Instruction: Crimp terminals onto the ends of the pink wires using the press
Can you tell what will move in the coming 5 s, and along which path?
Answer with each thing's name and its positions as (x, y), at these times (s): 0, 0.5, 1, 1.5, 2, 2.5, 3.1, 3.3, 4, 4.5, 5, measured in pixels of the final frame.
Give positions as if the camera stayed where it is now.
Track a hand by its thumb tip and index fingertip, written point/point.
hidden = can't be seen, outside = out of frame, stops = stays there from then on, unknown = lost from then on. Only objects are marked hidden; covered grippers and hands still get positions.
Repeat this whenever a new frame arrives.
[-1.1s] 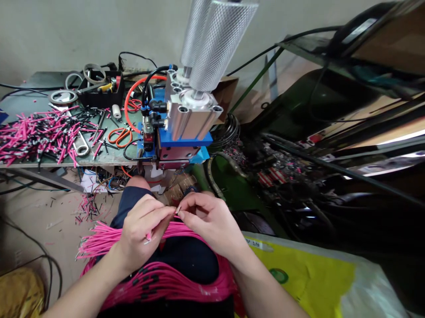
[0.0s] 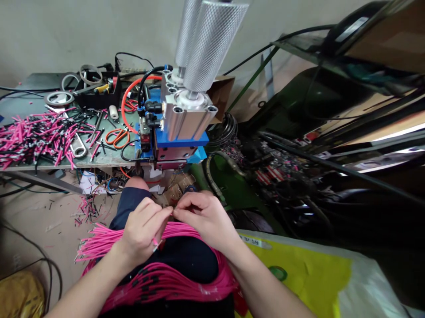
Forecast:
pink wire: (173, 209) (169, 209) (166, 204) (167, 200) (169, 199) (173, 181) (177, 174) stops
pink wire: (155, 242) (143, 230) (141, 216) (176, 214) (177, 216) (178, 213) (183, 205) stops
left hand: (167, 217)/(178, 210) (162, 211)/(172, 211) (168, 206)/(168, 206) (169, 202)/(170, 203) (173, 205)/(173, 207) (175, 188)/(176, 192) (179, 179)/(182, 173) stops
right hand: (175, 211)/(177, 218) (166, 211)/(171, 209) (170, 201)/(167, 208) (167, 199)/(170, 195) (169, 200)/(177, 199) (171, 180)/(172, 179) (176, 165)/(174, 167) stops

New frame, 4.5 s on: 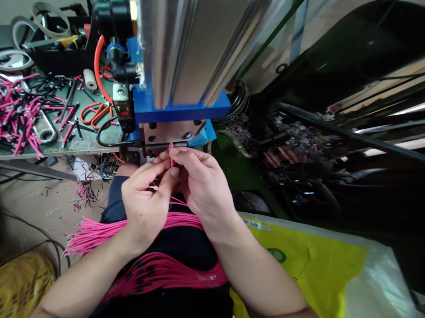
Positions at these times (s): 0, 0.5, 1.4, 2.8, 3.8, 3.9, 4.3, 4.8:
pink wire: (172, 162) (171, 161) (172, 161) (163, 189) (208, 190) (207, 188) hidden hidden
pink wire: (178, 201) (178, 202) (178, 201) (167, 216) (151, 203) (150, 203) (148, 193) (155, 202)
left hand: (176, 168)/(180, 160) (176, 167)/(180, 159) (175, 167)/(181, 158) (164, 200)/(168, 196) (127, 191)/(128, 186) (126, 187)/(131, 184) (157, 198)/(157, 194) (164, 206)/(162, 204)
right hand: (170, 150)/(169, 155) (170, 151)/(169, 154) (171, 150)/(171, 153) (161, 189)/(151, 186) (215, 167)/(220, 179) (213, 166)/(217, 178) (157, 196)/(158, 183) (155, 197)/(157, 202)

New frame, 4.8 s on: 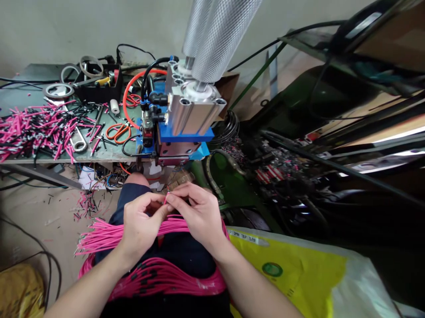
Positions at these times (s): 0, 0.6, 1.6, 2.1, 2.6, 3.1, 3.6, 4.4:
pink wire: (166, 200) (171, 201) (169, 203) (171, 201) (171, 202) (172, 208) (169, 203) (174, 209)
left hand: (173, 204)/(170, 203) (165, 205)/(169, 205) (168, 207)/(171, 208) (168, 204)/(169, 196) (167, 202)/(173, 205) (166, 204)/(172, 210) (167, 205)/(172, 207) (168, 209)/(175, 212)
right hand: (167, 195)/(169, 199) (174, 199)/(172, 200) (172, 200)/(172, 200) (175, 200)/(174, 201) (177, 201)/(174, 206) (175, 199)/(177, 206) (168, 202)/(172, 203) (174, 208)/(180, 210)

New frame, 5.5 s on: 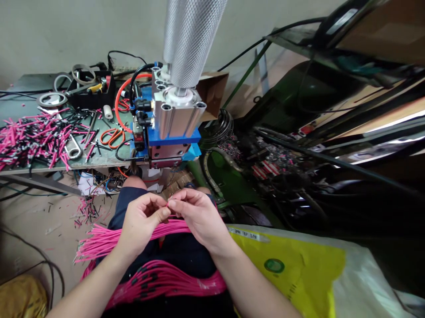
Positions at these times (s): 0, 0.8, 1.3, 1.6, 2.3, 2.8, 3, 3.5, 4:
pink wire: (169, 205) (168, 178) (171, 173) (171, 172) (169, 177) (202, 180) (201, 183) hidden hidden
small bunch of pink wires: hidden hidden hidden hidden hidden hidden hidden (133, 226) (131, 206)
left hand: (174, 210)/(166, 209) (173, 184)/(170, 183) (175, 177)/(174, 170) (176, 176)/(175, 171) (174, 187)/(175, 185) (123, 221)/(128, 218) (119, 234)/(123, 234) (120, 221)/(123, 228) (115, 213)/(117, 210)
right hand: (169, 204)/(173, 202) (166, 176)/(165, 176) (169, 163)/(166, 165) (170, 163)/(168, 163) (166, 176)/(163, 178) (238, 176)/(236, 179) (223, 180)/(226, 183) (147, 217)/(142, 210) (152, 224)/(153, 229)

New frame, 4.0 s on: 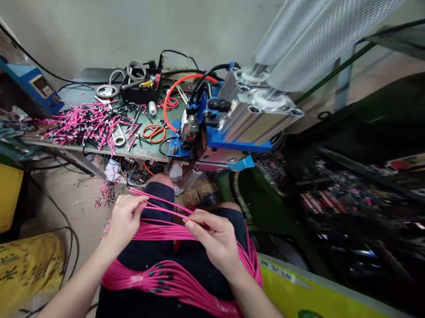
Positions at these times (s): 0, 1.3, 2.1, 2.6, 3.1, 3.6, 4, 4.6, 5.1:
pink wire: (166, 211) (212, 206) (209, 209) (206, 204) (206, 206) (202, 209) (201, 207) (214, 181) (217, 177)
small bunch of pink wires: (160, 200) (162, 195) (160, 195) (159, 195) (159, 194) (157, 195) (158, 195) (161, 194) (165, 192)
left hand: (145, 202)/(147, 199) (199, 211)/(216, 206) (206, 215)/(213, 208) (202, 211)/(209, 205) (196, 212)/(211, 207) (193, 209)/(202, 208) (198, 210)/(202, 202) (220, 188)/(219, 185) (224, 185)/(223, 179)
right hand: (186, 223)/(185, 228) (212, 210)/(212, 213) (210, 209)/(214, 213) (210, 204)/(210, 206) (205, 208)/(211, 210) (201, 209)/(206, 215) (206, 204)/(208, 207) (214, 170)/(207, 175) (217, 166)/(211, 169)

